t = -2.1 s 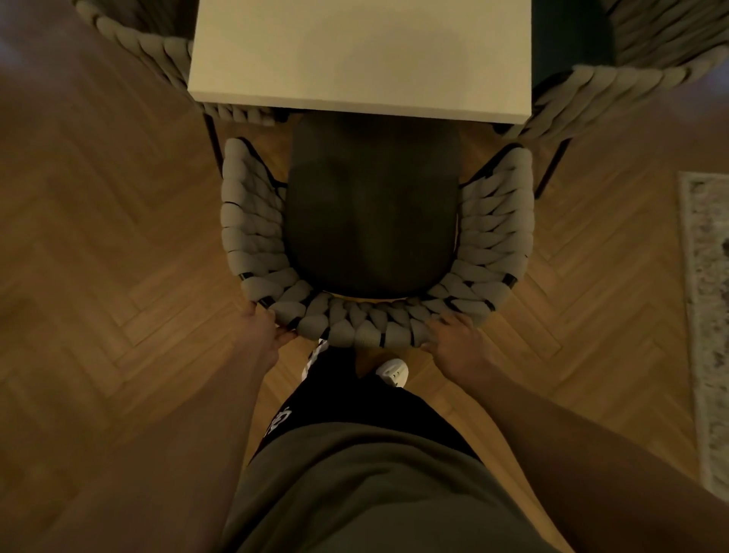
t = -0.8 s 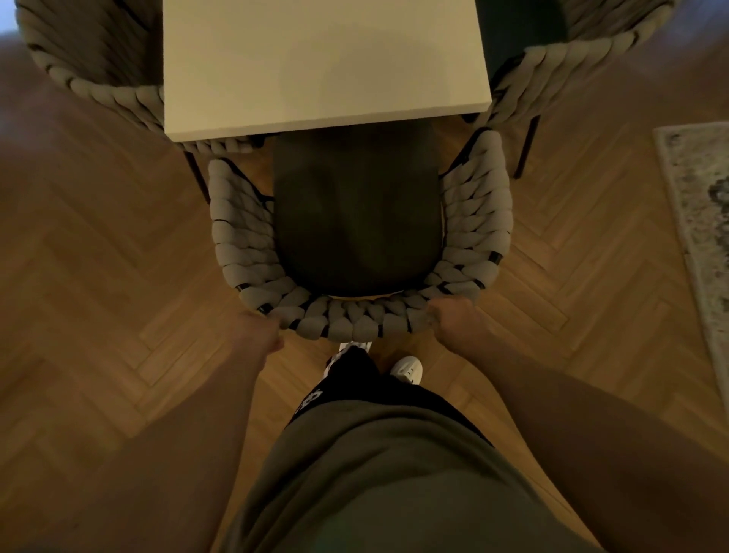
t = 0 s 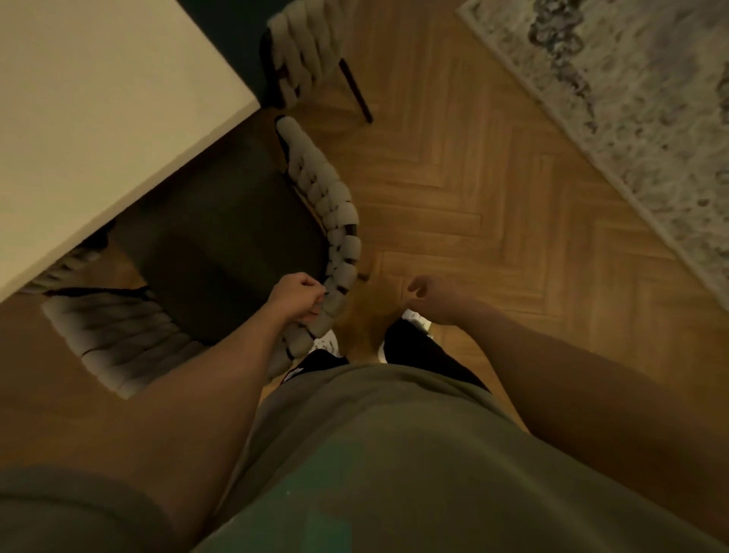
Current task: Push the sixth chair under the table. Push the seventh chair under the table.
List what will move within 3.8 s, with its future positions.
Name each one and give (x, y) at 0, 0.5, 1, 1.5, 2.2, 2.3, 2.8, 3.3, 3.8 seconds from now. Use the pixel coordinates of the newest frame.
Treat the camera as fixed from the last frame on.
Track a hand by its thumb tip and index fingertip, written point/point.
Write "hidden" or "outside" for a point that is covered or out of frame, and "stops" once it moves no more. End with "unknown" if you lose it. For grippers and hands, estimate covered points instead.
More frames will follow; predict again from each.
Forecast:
woven chair with green seat: (262, 34) (262, 34) (262, 34) (262, 34) (262, 34) (262, 34) (262, 34) (262, 34) (263, 5)
left hand: (320, 288)/(324, 290) (422, 218)/(423, 223) (448, 100)/(452, 102) outside outside outside outside outside outside
right hand: (405, 301)/(409, 288) (516, 235)/(513, 232) (542, 99)/(538, 103) outside outside outside outside outside outside

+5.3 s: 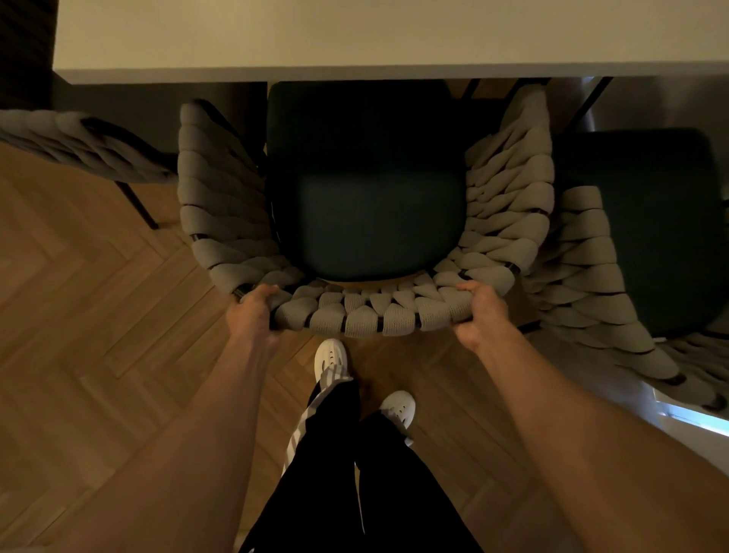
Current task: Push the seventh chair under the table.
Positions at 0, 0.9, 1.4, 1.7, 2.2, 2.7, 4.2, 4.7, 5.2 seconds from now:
woven chair with green seat: (367, 211) (373, 211) (363, 205) (363, 208) (364, 207) (362, 204) (396, 195) stops
left hand: (281, 287)/(263, 282) (273, 288)/(255, 283) (264, 282)/(246, 277) (262, 285)/(246, 277) (274, 291)/(258, 286) (276, 311)/(272, 308) (652, 398)/(653, 395) (728, 376)/(728, 379) outside/(703, 389)
right hand: (452, 289)/(462, 283) (448, 295)/(450, 294) (439, 289)/(445, 287) (436, 294)/(441, 295) (436, 293)/(437, 293) (439, 307)/(440, 305) outside outside outside

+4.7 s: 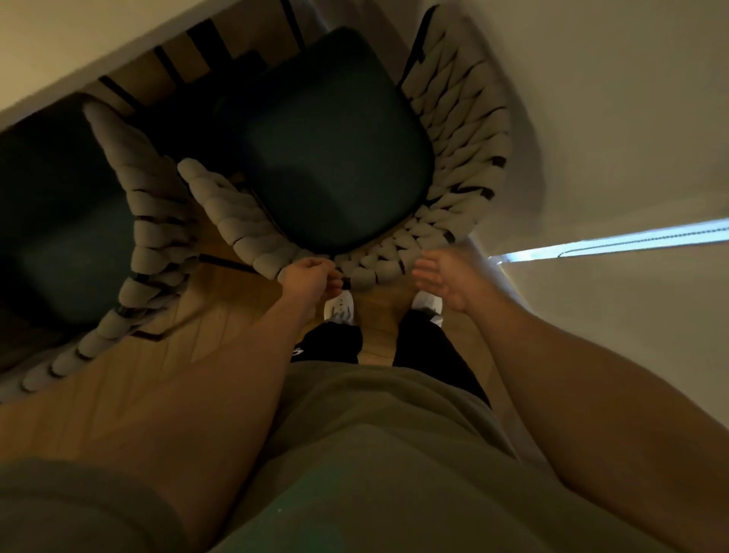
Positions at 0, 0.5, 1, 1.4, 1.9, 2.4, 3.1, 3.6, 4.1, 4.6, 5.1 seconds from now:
woven chair with green seat: (345, 154) (345, 154) (346, 168) (346, 171) (338, 154) (319, 137) (309, 109) (307, 104) stops
left hand: (329, 267)/(332, 268) (352, 274)/(343, 278) (346, 262)/(342, 274) (354, 268)/(338, 278) (342, 251)/(324, 263) (313, 227)/(300, 236) (290, 188)/(274, 206) (290, 183)/(271, 202) (285, 176)/(281, 189) (289, 254)/(287, 253) (197, 371)/(196, 370)
right hand: (423, 255)/(417, 256) (475, 216)/(473, 217) (456, 192)/(448, 206) (454, 198)/(446, 202) (448, 172)/(442, 171) (418, 160)/(413, 160) (398, 121)/(396, 132) (398, 123)/(394, 126) (397, 115)/(399, 124) (383, 189)/(379, 187) (261, 294)/(259, 294)

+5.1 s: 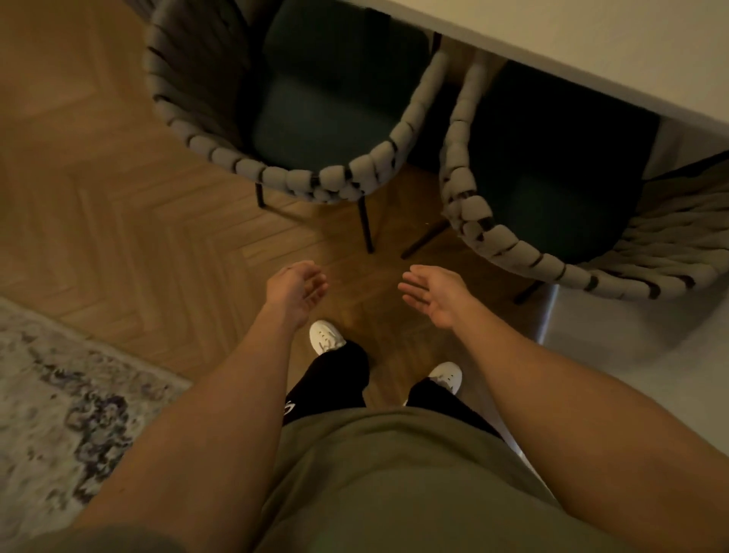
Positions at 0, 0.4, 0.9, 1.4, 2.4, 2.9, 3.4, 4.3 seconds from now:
left hand: (315, 266)/(313, 264) (231, 230)/(234, 231) (201, 169)/(206, 174) (199, 122)/(200, 133) (222, 116)/(225, 115) (222, 118)/(223, 124) (219, 118)/(219, 121) (213, 119)/(219, 129)
right hand: (412, 273)/(408, 270) (320, 235)/(318, 235) (300, 173)/(307, 194) (311, 167)/(313, 186) (322, 157)/(330, 156) (324, 161)/(334, 170) (321, 164)/(327, 174) (317, 160)/(319, 176)

